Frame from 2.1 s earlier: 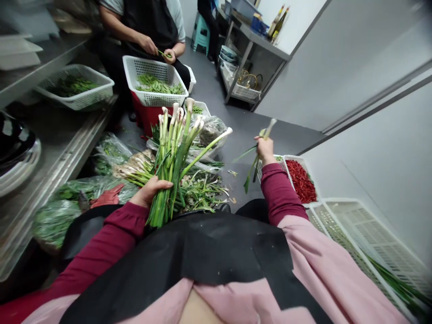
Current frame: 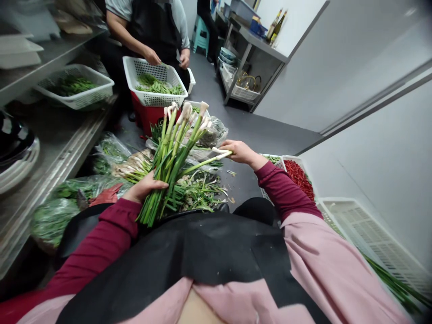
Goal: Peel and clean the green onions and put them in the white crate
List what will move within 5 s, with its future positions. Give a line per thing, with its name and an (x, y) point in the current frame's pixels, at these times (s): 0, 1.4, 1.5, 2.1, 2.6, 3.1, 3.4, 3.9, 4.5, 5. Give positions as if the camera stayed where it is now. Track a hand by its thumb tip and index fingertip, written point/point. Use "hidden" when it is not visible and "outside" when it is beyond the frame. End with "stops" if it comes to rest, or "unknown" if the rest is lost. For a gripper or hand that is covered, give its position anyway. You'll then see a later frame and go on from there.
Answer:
large bunch of green onions: (169, 162) (161, 161) (164, 163) (169, 167) (176, 170) (175, 172) (173, 168) (179, 172) (162, 162) (172, 165)
small bunch of green onions: (226, 152) (237, 164) (234, 165) (233, 152) (204, 166) (217, 165) (224, 165) (210, 164) (233, 147) (212, 151)
left hand: (169, 185)/(172, 177) (167, 184)/(166, 175) (169, 182)/(170, 174) (170, 181)/(181, 174) (172, 185)/(190, 177) (171, 188)/(184, 180) (168, 183)/(186, 176) (175, 186)/(189, 186) (170, 180)/(179, 171) (179, 183)/(187, 175)
right hand: (222, 156)/(218, 155) (232, 152)/(232, 156) (224, 150)/(223, 154) (250, 130)/(245, 139) (191, 157)/(196, 163) unknown

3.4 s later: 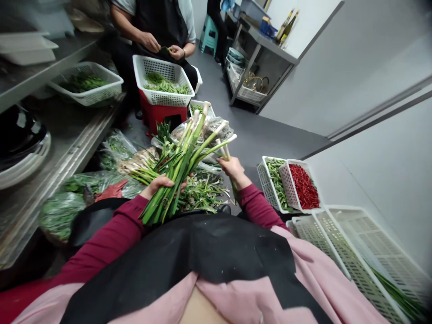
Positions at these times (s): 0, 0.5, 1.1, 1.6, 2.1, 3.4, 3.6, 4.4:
large bunch of green onions: (178, 168) (184, 172) (168, 162) (177, 165) (174, 166) (173, 161) (171, 161) (180, 168)
small bunch of green onions: (229, 167) (215, 165) (239, 149) (218, 152) hidden (222, 154) (256, 137) (242, 149)
left hand: (173, 183)/(191, 176) (180, 186)/(193, 186) (176, 180)/(184, 172) (184, 183)/(192, 175) (179, 183)/(184, 177) (179, 185)/(177, 174) (177, 184)/(175, 175) (186, 185)/(193, 176)
right hand: (219, 156)/(223, 159) (204, 159)/(207, 156) (233, 139)/(237, 141) (208, 152)/(213, 157) unknown

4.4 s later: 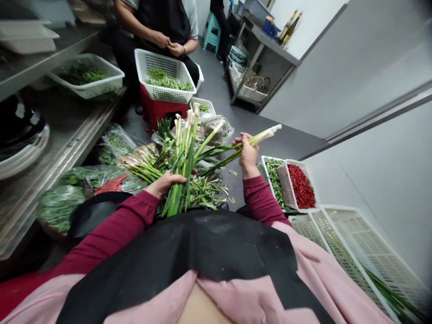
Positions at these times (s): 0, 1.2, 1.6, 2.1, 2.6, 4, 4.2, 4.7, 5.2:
large bunch of green onions: (181, 165) (180, 164) (176, 163) (181, 160) (186, 162) (165, 159) (175, 161) (183, 174) (178, 167)
small bunch of green onions: (243, 148) (236, 142) (266, 138) (210, 165) (211, 165) hidden (229, 157) (239, 153) (230, 169)
left hand: (187, 181)/(194, 173) (187, 180)/(193, 177) (184, 177)/(184, 175) (189, 177)/(190, 171) (192, 178)/(193, 173) (175, 172)/(172, 168) (183, 177)/(180, 173) (187, 187)/(188, 184) (185, 181)/(185, 178)
right hand: (238, 136)/(233, 137) (229, 141)/(232, 142) (257, 133)/(258, 133) (201, 156)/(201, 157) (202, 164)/(203, 160) unknown

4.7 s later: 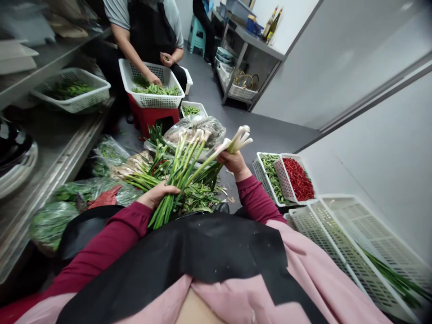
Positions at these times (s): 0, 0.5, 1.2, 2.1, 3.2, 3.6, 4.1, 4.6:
large bunch of green onions: (175, 178) (169, 171) (172, 166) (170, 172) (174, 177) (176, 170) (168, 173) (168, 169)
small bunch of green onions: (228, 151) (224, 168) (219, 154) (258, 146) (205, 164) (204, 169) (254, 146) (208, 153)
left hand: (180, 191)/(181, 187) (177, 184)/(178, 182) (183, 180)/(182, 178) (178, 186)/(174, 185) (183, 182)/(188, 177) (189, 182)/(187, 180) (180, 184)/(176, 188) (181, 181)/(179, 182)
right hand: (220, 152)/(216, 150) (215, 158)/(217, 159) (208, 149)/(208, 150) (252, 132)/(252, 135) (192, 162)/(195, 162) (191, 170)/(194, 169) (250, 132)/(252, 131) (203, 160)/(204, 158)

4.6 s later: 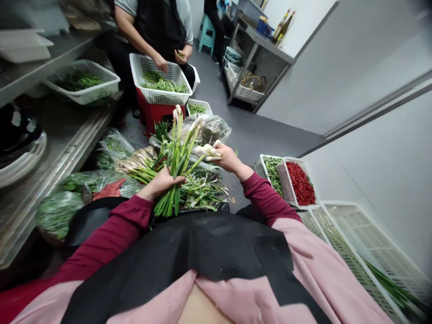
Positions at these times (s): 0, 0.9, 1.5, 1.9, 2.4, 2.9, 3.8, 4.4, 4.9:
large bunch of green onions: (175, 167) (173, 164) (174, 165) (186, 168) (180, 165) (171, 156) (160, 157) (176, 168) (178, 169)
small bunch of green onions: (215, 153) (231, 168) (226, 162) (214, 167) (211, 168) (219, 167) (260, 145) (205, 169) (208, 163)
left hand: (187, 178)/(186, 180) (185, 173)/(183, 170) (185, 175)/(186, 170) (195, 182)/(194, 176) (192, 177)/(190, 172) (184, 168)/(184, 167) (173, 170)/(169, 169) (188, 173)/(185, 177) (190, 176)/(187, 177)
right hand: (210, 159)/(210, 157) (219, 160)/(221, 160) (237, 136)/(236, 146) (203, 153)/(208, 154) (198, 162)/(202, 162) (213, 153)/(216, 152) (263, 131)/(266, 130) (191, 165)/(197, 157) (205, 163)/(207, 163)

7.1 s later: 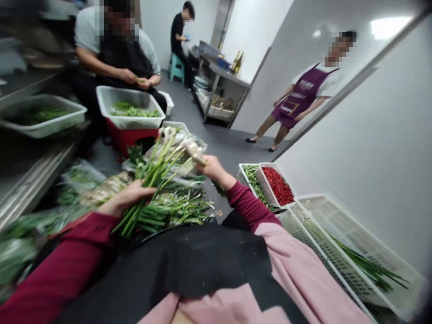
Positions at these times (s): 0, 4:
small bunch of green onions: (204, 162) (352, 247)

